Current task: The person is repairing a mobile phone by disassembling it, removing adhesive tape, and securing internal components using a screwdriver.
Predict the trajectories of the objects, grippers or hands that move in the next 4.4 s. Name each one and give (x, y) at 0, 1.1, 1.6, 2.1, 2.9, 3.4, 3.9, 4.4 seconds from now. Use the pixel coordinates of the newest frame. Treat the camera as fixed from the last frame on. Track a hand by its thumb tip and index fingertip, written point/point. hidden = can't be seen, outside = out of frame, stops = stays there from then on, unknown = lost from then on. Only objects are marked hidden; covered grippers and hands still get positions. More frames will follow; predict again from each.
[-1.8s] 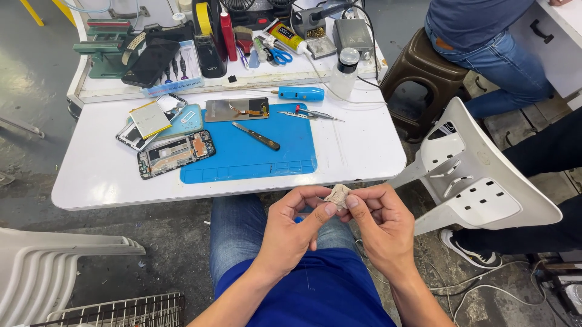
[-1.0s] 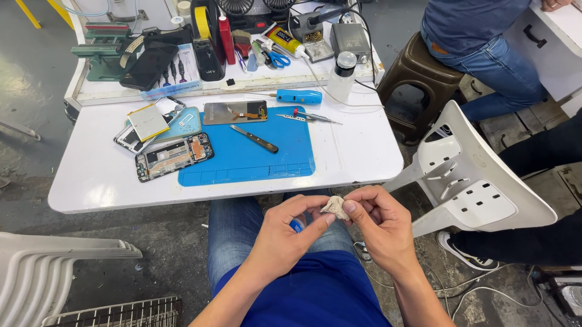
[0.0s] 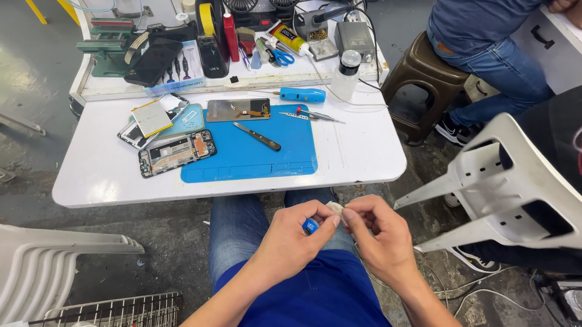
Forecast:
small blue and white wire spool: (310, 225) (305, 227) (302, 228) (314, 234) (295, 235) (299, 214) (314, 225) (306, 253)
crumpled wad of beige tape: (335, 209) (338, 218) (338, 231) (350, 211) (331, 248) (362, 219) (405, 199) (412, 194)
left hand: (337, 219)/(335, 231) (337, 225)/(340, 229) (340, 226)/(339, 232) (338, 231)/(340, 229) (317, 247)/(318, 235) (306, 202)/(316, 187) (316, 214)/(315, 217) (321, 229)/(320, 225)
right hand: (348, 213)/(346, 213) (346, 228)/(347, 211) (349, 236)/(337, 231) (356, 215)/(356, 217) (333, 245)/(334, 248) (367, 219)/(365, 220) (411, 203)/(405, 201) (418, 199)/(413, 197)

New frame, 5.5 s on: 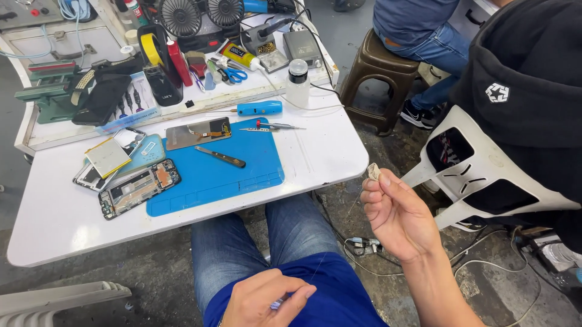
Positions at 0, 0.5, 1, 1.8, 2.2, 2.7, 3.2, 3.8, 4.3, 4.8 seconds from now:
small blue and white wire spool: (277, 303) (273, 314) (232, 210) (241, 271) (200, 175) (237, 237) (259, 299) (235, 209) (275, 237) (288, 254)
crumpled wad of beige tape: (374, 172) (333, 191) (375, 298) (327, 203) (309, 289) (402, 216) (316, 204) (356, 230) (358, 192) (335, 200)
left hand: (313, 290)/(309, 293) (315, 299)/(311, 302) (261, 201)/(263, 211) (281, 253)/(271, 254) (235, 154)/(232, 158) (256, 217)/(255, 209) (293, 279)/(290, 262) (256, 187)/(257, 178) (278, 241)/(271, 217) (293, 248)/(307, 240)
right hand: (381, 180)/(389, 186) (340, 195)/(337, 190) (370, 289)/(369, 286) (332, 211)/(336, 216) (316, 287)/(315, 288) (402, 224)/(399, 217) (322, 212)/(325, 213) (352, 233)/(350, 229) (364, 199)/(361, 193) (341, 203)/(338, 201)

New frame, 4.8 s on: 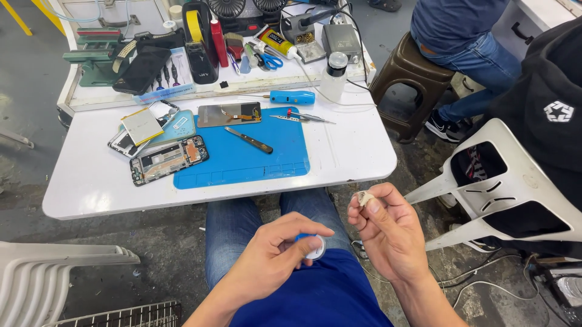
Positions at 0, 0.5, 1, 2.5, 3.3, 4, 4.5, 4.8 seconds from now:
small blue and white wire spool: (311, 245) (307, 236) (313, 228) (298, 232) (310, 227) (300, 219) (283, 208) (273, 204)
crumpled wad of beige tape: (365, 198) (352, 198) (350, 197) (330, 226) (326, 216) (293, 249) (279, 240) (295, 230)
left hand: (317, 240)/(332, 234) (327, 236)/(329, 229) (323, 227)/(326, 227) (322, 222)/(328, 221) (314, 227)/(311, 216) (303, 218)/(298, 204) (286, 208)/(282, 195) (275, 204)/(270, 189)
right hand: (370, 202)/(367, 200) (358, 203)/(354, 200) (355, 204)/(353, 199) (330, 233)/(323, 214) (329, 222)/(324, 202) (310, 222)/(296, 225) (288, 240)/(274, 235) (301, 242)/(279, 223)

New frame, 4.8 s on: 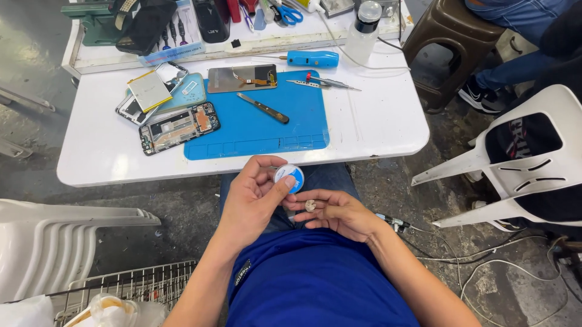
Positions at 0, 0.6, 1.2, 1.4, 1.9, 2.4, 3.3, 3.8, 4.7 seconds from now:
small blue and white wire spool: (289, 179) (267, 186) (274, 201) (282, 211) (300, 221) (319, 226) (318, 215) (315, 205) hidden
crumpled wad of beige tape: (311, 205) (352, 200) (396, 187) (393, 184) (376, 184) (356, 195) (339, 203) (328, 192) hidden
left hand: (291, 180)/(287, 162) (268, 189)/(265, 172) (273, 200)/(278, 182) (282, 213)/(286, 182) (306, 223)/(319, 201) (324, 231)/(331, 212) (320, 219)/(322, 192) (319, 204)/(316, 197) unknown
right hand: (317, 218)/(295, 197) (349, 209)/(345, 196) (398, 192)/(387, 183) (393, 191)/(384, 182) (378, 191)/(366, 179) (357, 203)/(346, 187) (342, 208)/(336, 197) (333, 200)/(329, 183) (253, 147)/(250, 134)

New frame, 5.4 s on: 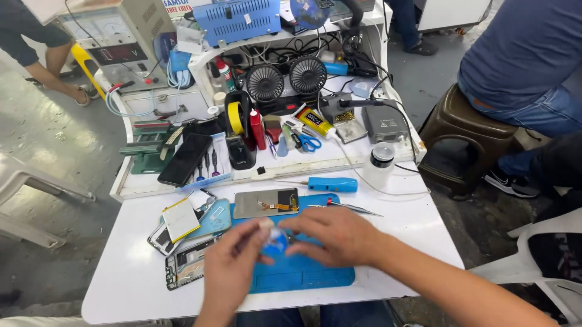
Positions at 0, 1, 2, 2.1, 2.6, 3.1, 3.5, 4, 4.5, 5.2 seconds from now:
small blue and white wire spool: (276, 242) (327, 155) stops
crumpled wad of beige tape: (265, 224) (332, 144) hidden hidden hidden hidden hidden hidden hidden hidden
knife with dark wooden handle: (287, 239) (287, 239) (287, 239) (283, 237) (331, 207) (337, 198) stops
opened phone frame with exposed internals: (198, 262) (198, 262) (198, 262) (198, 262) (198, 262) (198, 262) (198, 262) (204, 255) (243, 267) (290, 259)
left hand: (265, 234)/(266, 219) (333, 146)/(332, 141) (199, 313)/(204, 298) outside outside/(252, 326) outside (206, 315)/(204, 292) (218, 274)/(198, 243) (255, 288)/(245, 248) (303, 274)/(288, 242)
right hand: (290, 255)/(281, 229) (327, 194)/(339, 204) (295, 237)/(299, 228) (287, 250)/(287, 234) (334, 220)/(333, 200) outside/(374, 303) outside/(404, 301) outside/(396, 303) (376, 281)/(372, 261) (335, 206)/(338, 198)

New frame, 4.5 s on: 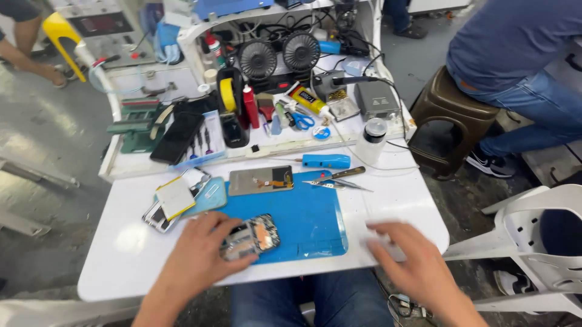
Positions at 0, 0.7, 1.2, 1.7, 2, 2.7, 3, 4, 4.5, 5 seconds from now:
opened phone frame with exposed internals: (242, 240) (286, 230) (286, 231) (286, 231) (285, 230) (286, 231) (285, 233) (285, 231) (284, 237) (282, 224)
small screwdriver with red cap: (335, 180) (329, 176) (325, 173) (312, 175) stops
pointed metal tweezers: (352, 185) hidden hidden hidden hidden (329, 189) hidden hidden (334, 203) (409, 273)
left hand: (254, 258)/(243, 221) (300, 243)/(285, 214) (299, 244)/(285, 214) (299, 243)/(285, 214) (299, 243)/(285, 215) (298, 241)/(284, 215) (296, 239)/(283, 214) (291, 237)/(280, 213) (293, 247)/(283, 220) (285, 237)/(282, 211)
right hand: (369, 247)/(366, 229) (330, 181)/(333, 173) (332, 186)/(325, 174) (314, 178)/(312, 173) (304, 202)/(301, 196) (309, 183)/(307, 180) (318, 118)/(314, 120) (300, 77)/(301, 77) (345, 184)/(350, 181) (406, 251)/(398, 257)

